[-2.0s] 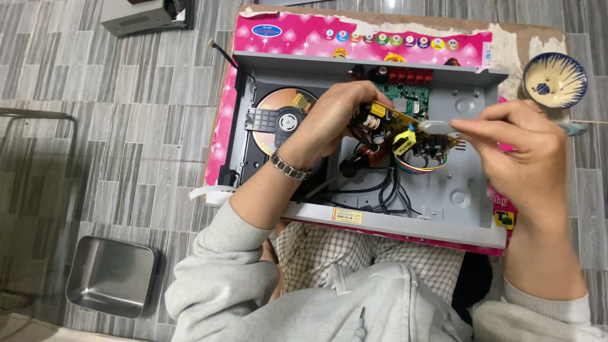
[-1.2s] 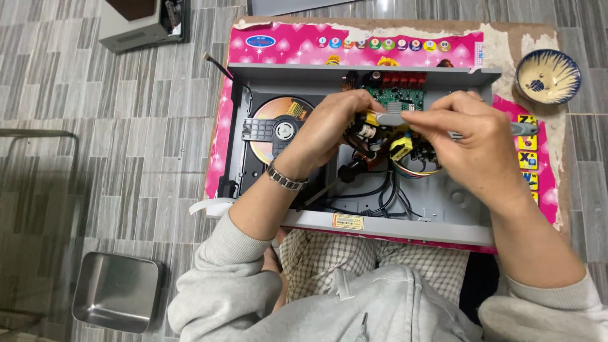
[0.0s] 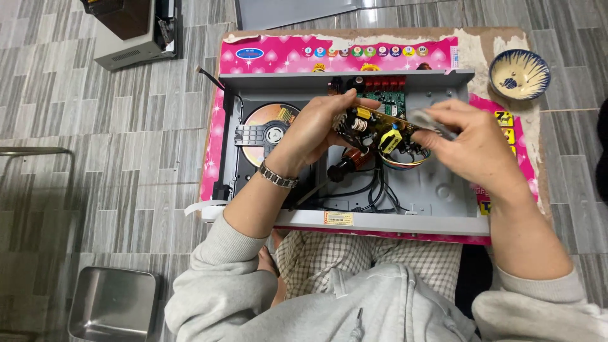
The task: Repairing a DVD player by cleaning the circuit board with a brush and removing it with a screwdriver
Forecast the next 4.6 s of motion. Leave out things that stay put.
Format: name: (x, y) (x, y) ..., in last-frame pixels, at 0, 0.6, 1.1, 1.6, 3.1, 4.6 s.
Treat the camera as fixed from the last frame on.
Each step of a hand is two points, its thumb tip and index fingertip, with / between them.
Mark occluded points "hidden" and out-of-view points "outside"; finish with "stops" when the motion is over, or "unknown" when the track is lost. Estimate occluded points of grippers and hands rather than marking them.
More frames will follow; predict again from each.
grey-blue toothbrush: (442, 128) (432, 134) (440, 100) (455, 89) (432, 117) (430, 120)
yellow-brown power circuit board: (388, 133) (377, 136) (373, 141) (376, 144) (380, 135) (375, 145)
left hand: (354, 92)/(376, 107) (353, 103)/(383, 111) (343, 90)/(381, 120) (339, 86)/(380, 120) (347, 83)/(377, 119) (338, 97)/(362, 121)
right hand: (416, 134)/(415, 111) (396, 141)/(384, 132) (388, 125)/(365, 130) (402, 110)/(384, 119) (392, 128)/(369, 135) (391, 126)/(380, 128)

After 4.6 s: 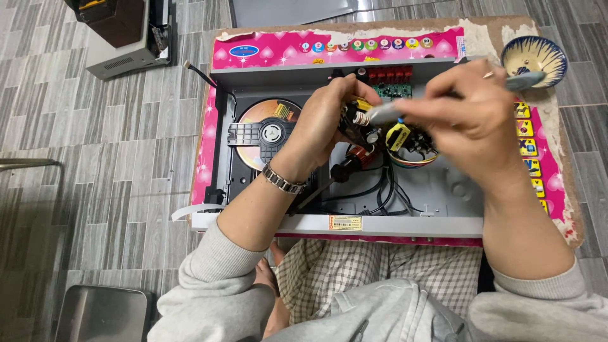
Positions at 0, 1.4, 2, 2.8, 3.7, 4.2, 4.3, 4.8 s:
grey-blue toothbrush: (456, 97) (446, 105) (444, 105) (456, 84) (455, 93) (479, 96) (468, 114) (485, 108)
yellow-brown power circuit board: (391, 131) (381, 129) (383, 128) (382, 121) (381, 123) (378, 121) (374, 128) (372, 122)
left hand: (348, 78)/(375, 105) (340, 76)/(369, 101) (341, 81)/(366, 104) (341, 84)/(363, 99) (348, 103)/(362, 97) (342, 103)/(351, 100) (337, 101)/(349, 99) (336, 99)/(346, 101)
right hand: (409, 109)/(398, 109) (410, 127)/(390, 124) (414, 130)/(391, 124) (429, 80)/(422, 61) (443, 97)/(435, 77) (449, 115)/(446, 102) (443, 125)/(436, 114) (447, 118)/(428, 118)

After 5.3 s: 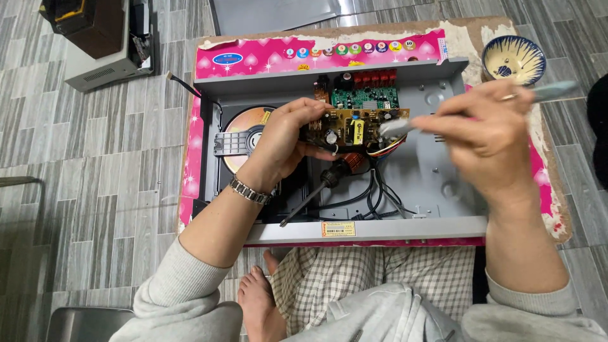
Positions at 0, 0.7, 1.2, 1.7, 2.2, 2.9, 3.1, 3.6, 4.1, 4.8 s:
grey-blue toothbrush: (477, 109) (466, 113) (468, 111) (467, 113) (459, 117) (475, 115) (485, 110) (483, 105) (341, 186) (362, 197)
yellow-brown power circuit board: (356, 130) (358, 130) (358, 130) (359, 132) (359, 132) (356, 131) (355, 132) (354, 131) (354, 128) (343, 129)
orange and black screwdriver: (330, 178) (330, 178) (330, 178) (330, 178) (330, 178) (330, 178) (330, 178) (330, 178) (330, 178) (351, 180)
left hand: (319, 107)/(330, 112) (320, 107)/(331, 112) (321, 107)/(333, 112) (322, 113)/(332, 110) (322, 112)/(332, 111) (318, 110)/(329, 109) (319, 109)/(329, 110) (317, 109)/(327, 110) (319, 104)/(328, 102) (308, 107)/(317, 105)
right hand: (434, 117)/(417, 124) (422, 130)/(399, 136) (420, 124)/(398, 135) (431, 127)/(425, 120) (428, 128)/(421, 130) (440, 128)/(435, 122) (445, 120)/(442, 115) (449, 117)/(457, 101) (328, 183)/(317, 190) (326, 186)/(324, 178)

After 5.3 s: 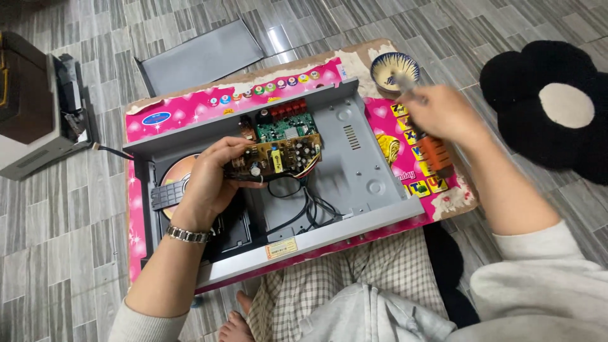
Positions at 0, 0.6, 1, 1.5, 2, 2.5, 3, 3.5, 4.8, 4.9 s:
grey-blue toothbrush: (423, 109) (401, 123) (427, 112) (349, 93) (352, 126) (371, 111) (382, 105) (375, 128) (369, 140) (379, 129)
orange and black screwdriver: (427, 140) (388, 142) (376, 155) stops
right hand: (405, 103)/(408, 108) (378, 119)/(383, 116) (424, 122)/(404, 102) (355, 102)/(332, 86) (348, 147)/(339, 142) (358, 124)/(356, 125) (356, 125)/(357, 124) (359, 136)/(354, 136) (353, 153)/(345, 150) (357, 145)/(352, 142)

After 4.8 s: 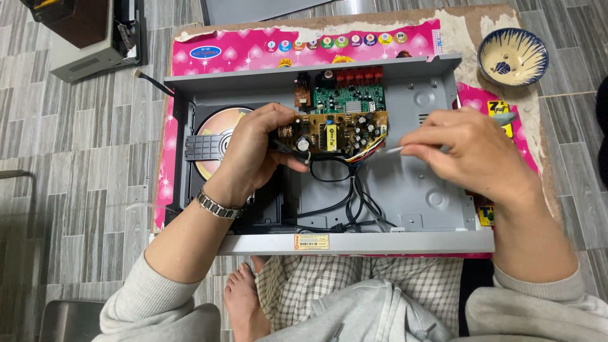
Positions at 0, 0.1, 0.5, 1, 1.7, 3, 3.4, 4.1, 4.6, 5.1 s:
grey-blue toothbrush: (442, 141) (460, 131) (483, 127) (462, 135) (484, 102) (412, 137) (420, 134) (423, 134) (425, 122) (421, 125)
yellow-brown power circuit board: (331, 135) (329, 132) (330, 136) (336, 139) (335, 142) (346, 137) (359, 126) (362, 131) (367, 135) (365, 142)
left hand: (287, 111)/(297, 118) (287, 111)/(295, 118) (288, 112)/(296, 119) (297, 117)/(303, 123) (294, 110)/(299, 124) (253, 97)/(307, 85) (250, 90)/(316, 79) (246, 98)/(324, 85) (297, 129)/(328, 109) (321, 146)/(330, 128)
right hand: (416, 151)/(408, 146) (424, 144)/(419, 138) (450, 135)/(443, 129) (406, 138)/(410, 135) (432, 127)/(427, 88) (388, 157)/(380, 134) (394, 148)/(397, 136) (406, 153)/(398, 144) (408, 147)/(397, 139) (403, 148)/(394, 146)

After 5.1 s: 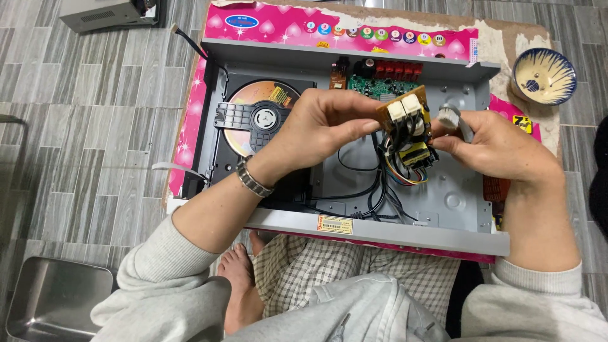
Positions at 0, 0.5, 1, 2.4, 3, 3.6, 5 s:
grey-blue toothbrush: (462, 125) (467, 133) (571, 90) (522, 69) (512, 72) (492, 75) (497, 74)
yellow-brown power circuit board: (409, 133) (401, 131) (389, 114) (397, 91) (428, 112) (440, 116) (443, 120)
left hand: (372, 129)/(385, 112) (368, 113)/(375, 105) (357, 73)/(361, 70) (377, 44)/(387, 43) (420, 57)/(418, 66) (433, 59)/(430, 69) (435, 42)/(451, 31)
right hand: (439, 146)/(430, 143) (437, 154)/(425, 146) (530, 63)/(532, 79) (499, 68)/(491, 65) (488, 75)/(482, 72) (462, 82)/(467, 56) (456, 94)/(465, 65)

